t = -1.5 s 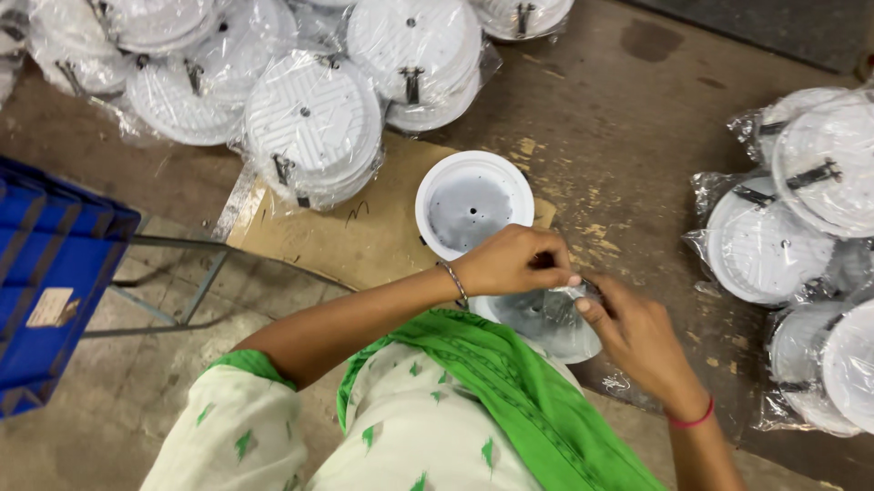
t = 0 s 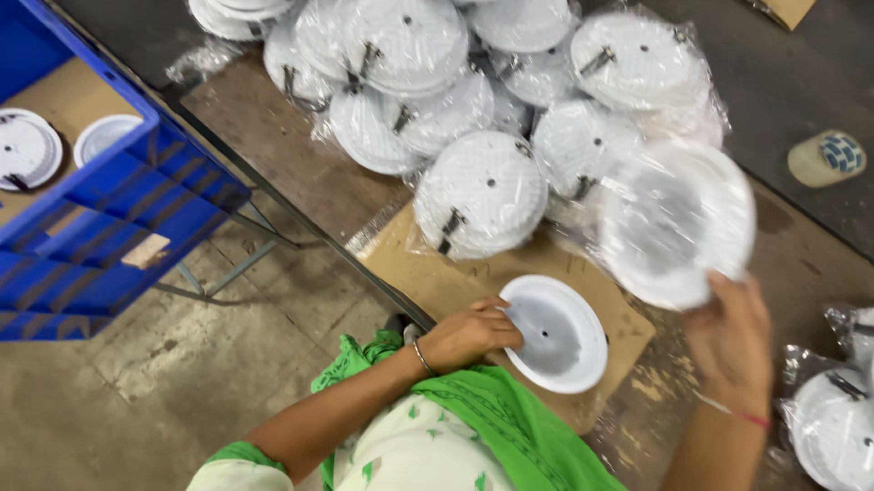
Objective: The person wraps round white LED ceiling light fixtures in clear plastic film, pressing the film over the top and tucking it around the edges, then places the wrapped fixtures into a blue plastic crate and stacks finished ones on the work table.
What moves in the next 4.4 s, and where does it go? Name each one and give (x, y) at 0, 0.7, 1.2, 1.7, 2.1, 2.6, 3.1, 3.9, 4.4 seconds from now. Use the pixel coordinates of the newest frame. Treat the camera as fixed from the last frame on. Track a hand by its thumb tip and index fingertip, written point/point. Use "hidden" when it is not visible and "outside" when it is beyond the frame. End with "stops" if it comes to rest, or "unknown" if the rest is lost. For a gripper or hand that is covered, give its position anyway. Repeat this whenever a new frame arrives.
white round light fixture in clear film: (676, 222) (522, 102) stops
white round light fixture with black clips: (552, 333) (511, 335) (498, 320) (326, 292) (149, 314) outside (118, 140) (128, 170) (133, 168)
left hand: (498, 363)/(513, 348) (465, 351)/(479, 348) (427, 361)/(450, 354) (316, 361)/(323, 356) (162, 365)/(150, 345) outside outside outside (63, 211)/(23, 202)
right hand: (720, 277)/(711, 270) (609, 177)/(608, 172) (648, 223)/(632, 218) (480, 211)/(471, 205) (295, 302)/(257, 240) outside (105, 111)/(117, 120) (140, 147)/(149, 112) (134, 151)/(146, 106)

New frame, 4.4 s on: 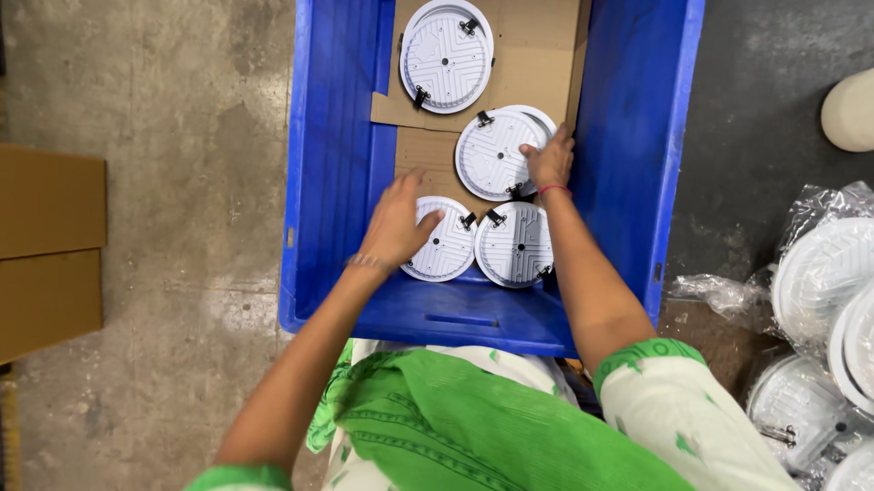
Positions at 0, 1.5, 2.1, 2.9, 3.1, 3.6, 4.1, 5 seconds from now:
white round light fixture with black clips: (500, 154) (547, 203) (525, 209) (514, 185) (524, 164) (632, 444) outside outside
white round light fixture with black clips: (445, 59) (454, 60) (452, 41) (443, 91) (460, 53) hidden hidden outside
left hand: (441, 211)/(421, 164) (444, 73)/(396, 59) (450, 32)/(425, 38) (452, 81)/(453, 81) (460, 64)/(469, 60) unknown
right hand: (516, 139)/(570, 109) (569, 208)/(590, 190) (539, 214)/(569, 207) (521, 192)/(557, 191) (543, 187)/(570, 175) outside/(678, 457) outside outside

